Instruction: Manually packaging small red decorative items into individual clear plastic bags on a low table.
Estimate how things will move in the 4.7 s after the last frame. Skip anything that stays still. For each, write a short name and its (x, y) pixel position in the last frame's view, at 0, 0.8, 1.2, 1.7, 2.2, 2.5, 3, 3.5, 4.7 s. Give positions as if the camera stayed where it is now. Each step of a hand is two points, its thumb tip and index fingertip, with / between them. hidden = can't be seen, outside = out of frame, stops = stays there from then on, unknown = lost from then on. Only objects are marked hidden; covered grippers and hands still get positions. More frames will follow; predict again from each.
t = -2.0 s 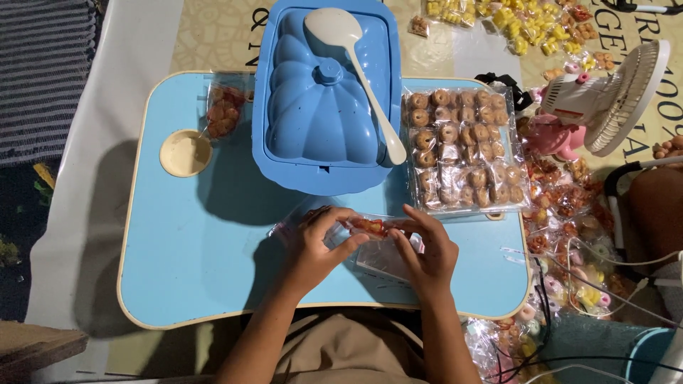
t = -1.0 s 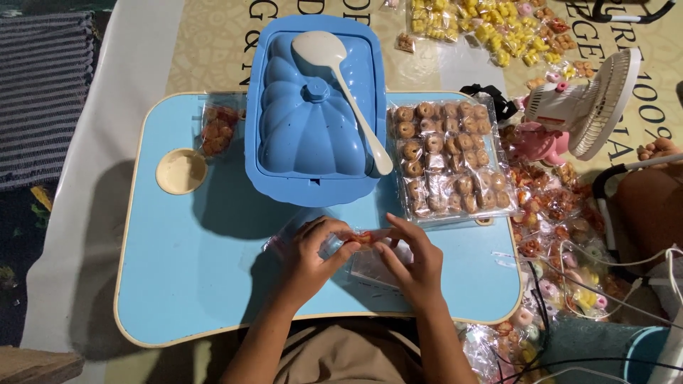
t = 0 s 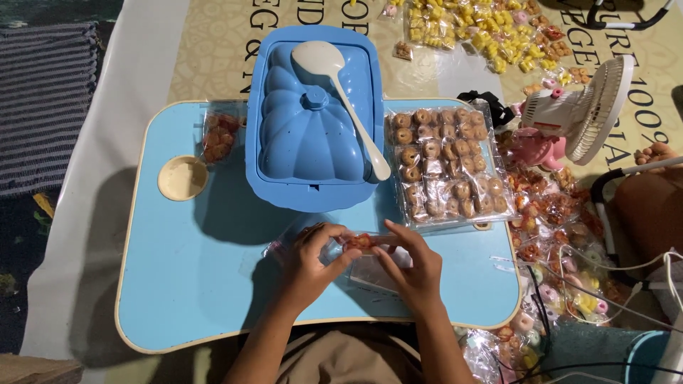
small clear bag of red-orange pieces: (360, 242) (360, 231) (363, 236) (363, 240) (366, 240) (363, 239) (393, 230) (552, 213) hidden
left hand: (361, 251)/(351, 237) (354, 242)/(345, 229) (356, 245)/(350, 231) (352, 248)/(349, 234) (353, 246)/(351, 235) (356, 246)/(352, 235) (353, 245)/(352, 230) (348, 249)/(348, 231) (191, 151)/(146, 119)
right hand: (375, 248)/(387, 218) (381, 241)/(404, 205) (383, 244)/(405, 209) (384, 248)/(409, 214) (384, 246)/(406, 214) (383, 247)/(404, 214) (408, 235)/(435, 206) (537, 233)/(570, 226) (521, 266)/(533, 249)

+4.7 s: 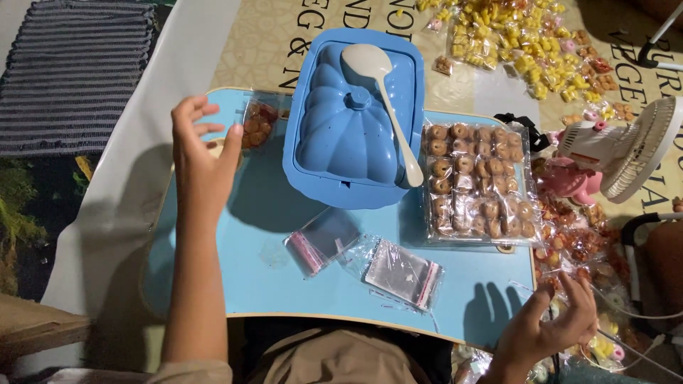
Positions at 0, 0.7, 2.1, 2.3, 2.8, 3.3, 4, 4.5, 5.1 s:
small clear bag of red-orange pieces: (256, 129) (253, 127) (247, 129) (243, 128) (215, 105) (375, 220) (438, 257) (421, 245) (417, 249)
left hand: (239, 136)/(205, 101) (232, 128)/(223, 101) (255, 139)/(217, 102) (253, 138)/(214, 100) (230, 119)/(168, 71) (372, 253)/(350, 157) (426, 276)/(432, 228) (412, 251)/(417, 237) (413, 245)/(414, 232)
right hand: (546, 292)/(560, 276) (546, 285)/(556, 273) (542, 286)/(555, 273) (542, 288)/(556, 274) (542, 288)/(557, 274) (519, 284)/(538, 274) (440, 274)/(444, 249) (435, 258)/(439, 248) (436, 256)/(439, 249)

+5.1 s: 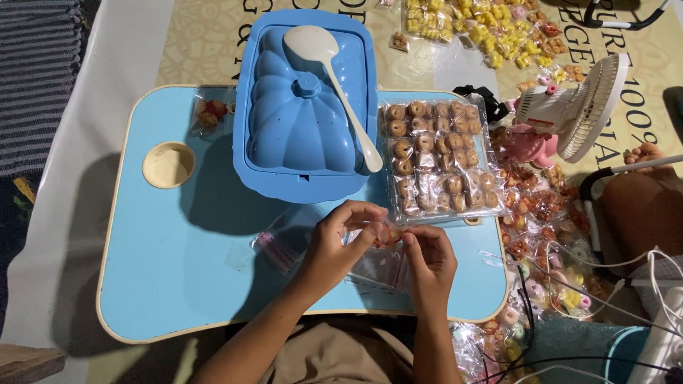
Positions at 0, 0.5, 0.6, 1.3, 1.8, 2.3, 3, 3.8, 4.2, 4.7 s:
left hand: (379, 232)/(379, 218) (383, 236)/(382, 220) (384, 236)/(382, 226) (394, 239)/(391, 232) (395, 245)/(394, 236) (392, 242)/(385, 231) (387, 229)/(389, 228) (388, 237)/(391, 235) (389, 236)/(389, 236) (388, 243)/(386, 235)
right hand: (407, 239)/(410, 232) (405, 243)/(408, 236) (408, 243)/(412, 234) (404, 248)/(404, 242) (395, 247)/(401, 239) (390, 245)/(400, 245) (388, 237)/(393, 237) (390, 240)/(393, 236) stops

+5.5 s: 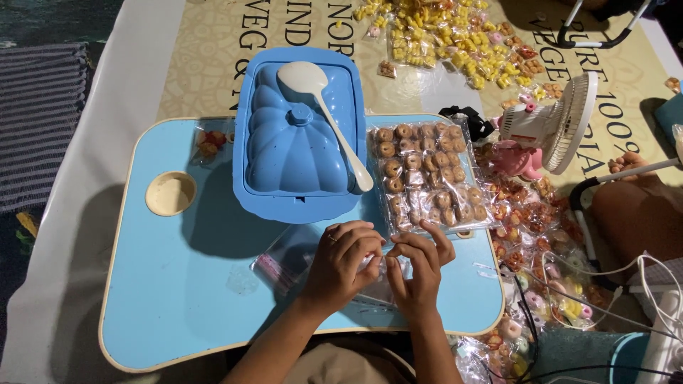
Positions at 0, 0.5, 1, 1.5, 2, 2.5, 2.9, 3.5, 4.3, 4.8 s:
small clear bag of red-orange pieces: (372, 259) (369, 252) (365, 243) (365, 240) (363, 244) (362, 247) (360, 250) (353, 254) (352, 252) (360, 248)
left hand: (380, 259)/(378, 250) (373, 257)/(370, 245) (371, 251)/(367, 243) (363, 241)/(361, 240) (359, 243)/(356, 243) (359, 247)/(356, 246) (356, 251)/(354, 249) (351, 251)/(348, 249) (350, 249)/(347, 247) (357, 251)/(353, 251)
right hand: (386, 256)/(390, 252) (396, 251)/(400, 249) (406, 247)/(408, 245) (428, 241)/(426, 243) (433, 238)/(432, 240) (438, 237)/(437, 240) (439, 236)/(439, 240) (478, 257)/(482, 261) (463, 268)/(456, 263) (426, 259)/(428, 253)

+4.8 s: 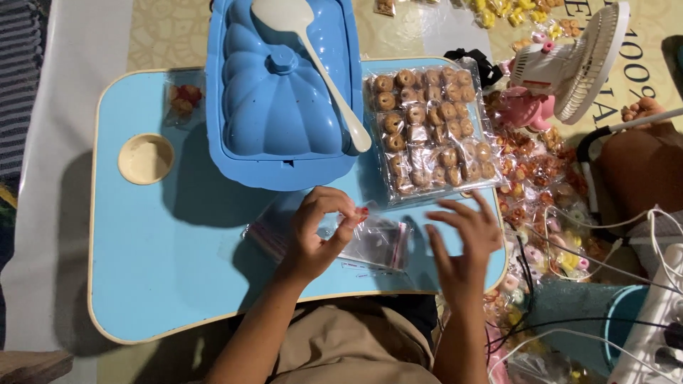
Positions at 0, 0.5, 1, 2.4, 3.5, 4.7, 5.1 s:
left hand: (357, 217)/(352, 217) (356, 216)/(352, 217) (354, 218)/(349, 212) (357, 221)/(351, 215) (356, 214)/(355, 210) (332, 218)/(330, 217) (331, 217)/(335, 216)
right hand: (431, 222)/(434, 216) (439, 225)/(436, 219) (475, 243)/(481, 222) (547, 245)/(547, 230) (391, 216)/(390, 212) (384, 223)/(386, 226) (383, 217)/(381, 224)

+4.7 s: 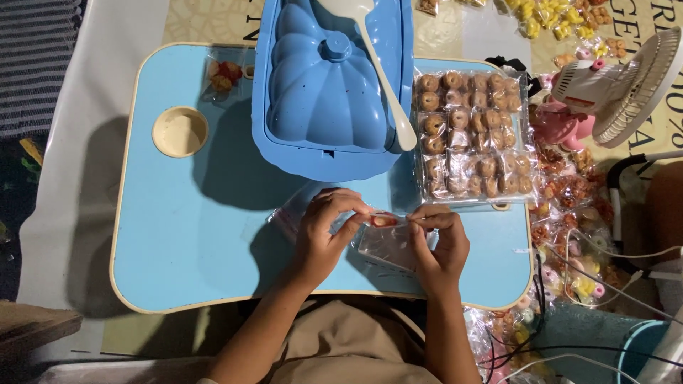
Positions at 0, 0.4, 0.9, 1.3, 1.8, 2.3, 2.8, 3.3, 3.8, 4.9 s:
left hand: (366, 212)/(364, 211) (364, 211)/(370, 211) (370, 213)/(382, 202) (369, 207)/(382, 203) (369, 206)/(380, 211) (371, 208)/(383, 210) (375, 211)/(379, 201) (378, 219)/(376, 204) (372, 212)/(371, 207) (387, 232)/(376, 191)
right hand: (413, 224)/(415, 226) (414, 217)/(412, 225) (411, 218)/(406, 207) (412, 213)/(407, 207) (413, 210)/(405, 211) (413, 209)/(402, 214) (414, 212)/(416, 211) (416, 215)/(440, 203) (414, 216)/(439, 200) (395, 225)/(416, 199)

